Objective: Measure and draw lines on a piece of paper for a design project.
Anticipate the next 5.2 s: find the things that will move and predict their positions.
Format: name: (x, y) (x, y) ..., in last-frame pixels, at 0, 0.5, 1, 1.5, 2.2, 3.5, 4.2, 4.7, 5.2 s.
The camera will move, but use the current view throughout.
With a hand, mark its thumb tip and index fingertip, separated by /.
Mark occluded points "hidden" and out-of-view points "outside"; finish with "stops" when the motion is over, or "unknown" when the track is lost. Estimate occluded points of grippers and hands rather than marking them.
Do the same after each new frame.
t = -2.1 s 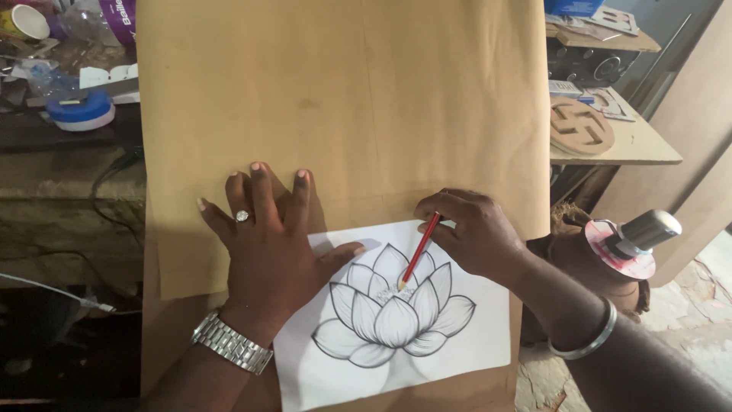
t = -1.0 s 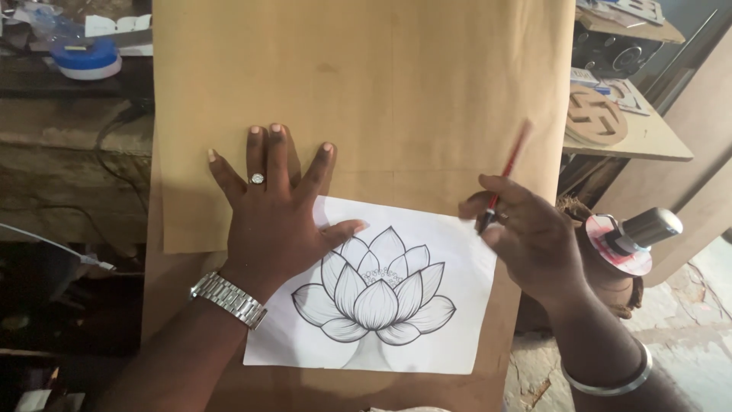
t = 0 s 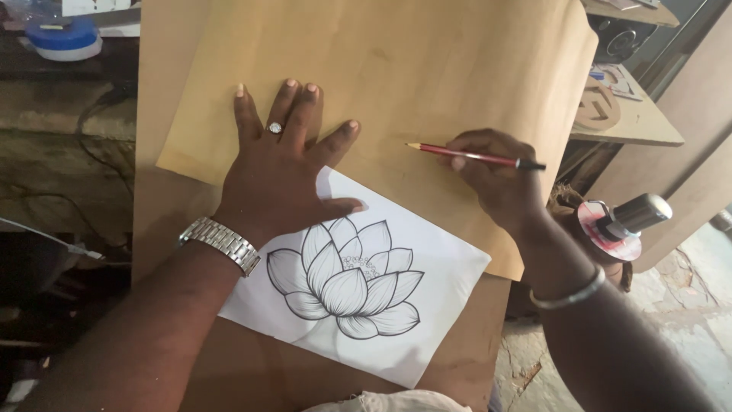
right hand: (457, 159)/(456, 149) (448, 161)/(447, 156) stops

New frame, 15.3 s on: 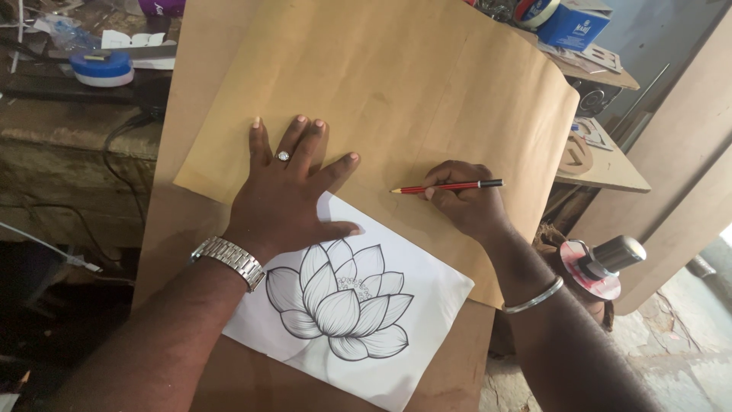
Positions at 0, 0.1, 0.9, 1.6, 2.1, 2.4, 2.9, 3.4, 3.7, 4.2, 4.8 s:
red and black pencil: (447, 187) (447, 188) (450, 189) (443, 185) (441, 180) (443, 177) (446, 183) (442, 182) (442, 177) (447, 172) (455, 166)
right hand: (430, 191)/(429, 186) (430, 192)/(429, 187) (437, 195)/(431, 192) (424, 186)/(425, 182) (424, 179)/(424, 173) (425, 176)/(425, 169) (429, 182)/(430, 176) (424, 182)/(426, 174) (426, 177)/(425, 170) (431, 171)/(432, 161) (439, 160)/(441, 153)

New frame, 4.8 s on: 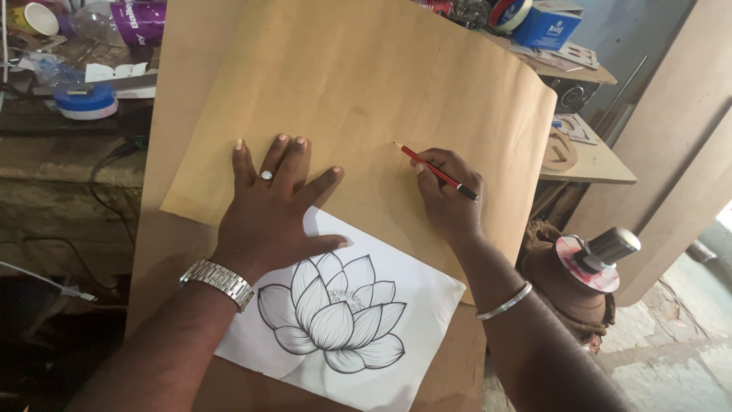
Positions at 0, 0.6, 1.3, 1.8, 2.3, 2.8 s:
right hand: (420, 166)/(422, 158) (429, 160)/(431, 153) (431, 160)/(435, 152) (430, 160)/(433, 153) (425, 163)/(427, 156) (419, 170)/(420, 162)

